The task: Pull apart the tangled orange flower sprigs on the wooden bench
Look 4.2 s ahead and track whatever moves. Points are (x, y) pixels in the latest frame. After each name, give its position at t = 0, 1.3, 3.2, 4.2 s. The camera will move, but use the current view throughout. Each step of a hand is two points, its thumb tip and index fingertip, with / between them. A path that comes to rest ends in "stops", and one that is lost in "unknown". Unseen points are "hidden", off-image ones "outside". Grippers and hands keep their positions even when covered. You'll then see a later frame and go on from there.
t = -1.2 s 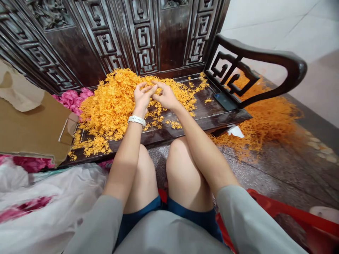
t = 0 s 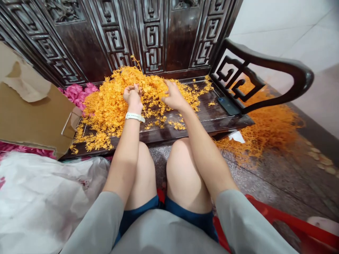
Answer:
tangled bunch of orange flower sprigs: (148, 87) (148, 86) (156, 103) (157, 99)
left hand: (137, 80)/(135, 85) (150, 80)/(145, 81) (152, 111)/(154, 108) (153, 103)/(151, 98)
right hand: (153, 97)/(155, 84) (150, 86)/(151, 88) (161, 108)/(159, 108) (168, 92)/(167, 96)

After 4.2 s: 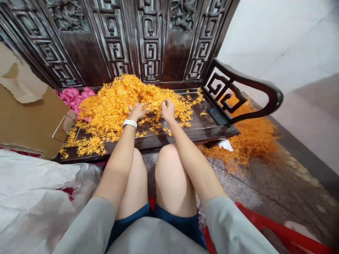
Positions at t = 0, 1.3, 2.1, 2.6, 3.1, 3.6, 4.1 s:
tangled bunch of orange flower sprigs: (153, 106) (147, 100) (146, 99) (146, 101) (138, 98) (145, 100) (147, 102)
left hand: (149, 110)/(147, 105) (138, 85)/(140, 91) (137, 88)/(137, 96) (141, 98)/(140, 100) (133, 94)/(136, 98) (143, 98)/(145, 100) (139, 99)/(141, 101)
right hand: (163, 101)/(162, 104) (160, 112)/(159, 110) (165, 92)/(166, 95) (163, 88)/(171, 90) (186, 85)/(205, 73) (148, 93)/(148, 100) (152, 99)/(161, 106)

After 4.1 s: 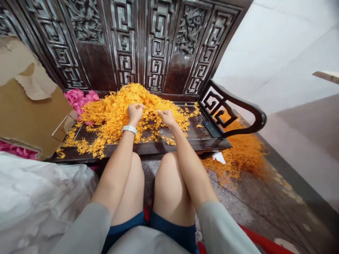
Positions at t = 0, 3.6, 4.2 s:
left hand: (142, 107)/(143, 109) (147, 105)/(147, 107) (151, 116)/(149, 113)
right hand: (154, 108)/(162, 115) (154, 107)/(156, 106) (152, 114)/(157, 109)

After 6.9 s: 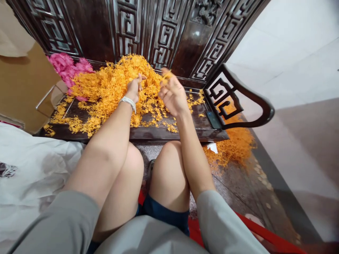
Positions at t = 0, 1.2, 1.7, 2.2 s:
tangled bunch of orange flower sprigs: (149, 82) hidden (149, 92) (147, 86)
right hand: (170, 81)/(160, 83) (169, 84)/(165, 89) (147, 99)/(155, 106) (182, 79)/(167, 87)

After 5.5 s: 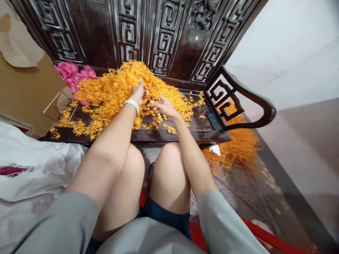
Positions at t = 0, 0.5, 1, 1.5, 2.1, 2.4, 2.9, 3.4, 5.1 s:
orange flower sprig: hidden hidden hidden hidden (172, 95) (198, 95) (185, 86) (175, 85) (163, 98)
left hand: (141, 69)/(147, 85) (139, 70)/(145, 86) (153, 81)/(156, 89) (144, 73)/(150, 84) (149, 82)/(146, 79) (136, 102)/(136, 97) (182, 86)/(174, 99) (173, 68)/(173, 78) (165, 93)/(157, 99)
right hand: (149, 100)/(152, 99) (181, 78)/(167, 87) (148, 96)/(153, 97) (159, 93)/(163, 98) (176, 90)/(176, 94) (201, 91)/(199, 97) (196, 86)/(195, 93) (176, 83)/(176, 89) unknown

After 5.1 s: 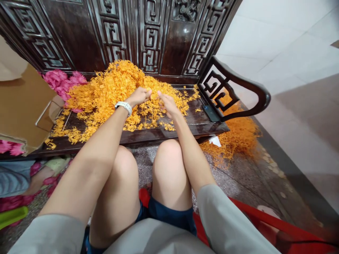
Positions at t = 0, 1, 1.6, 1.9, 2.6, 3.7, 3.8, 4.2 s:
left hand: (156, 91)/(150, 98) (141, 74)/(143, 85) (151, 85)/(151, 93) (132, 82)/(134, 91) (156, 98)/(152, 101) (157, 101)/(152, 106) (159, 101)/(153, 106) (162, 105)/(155, 108)

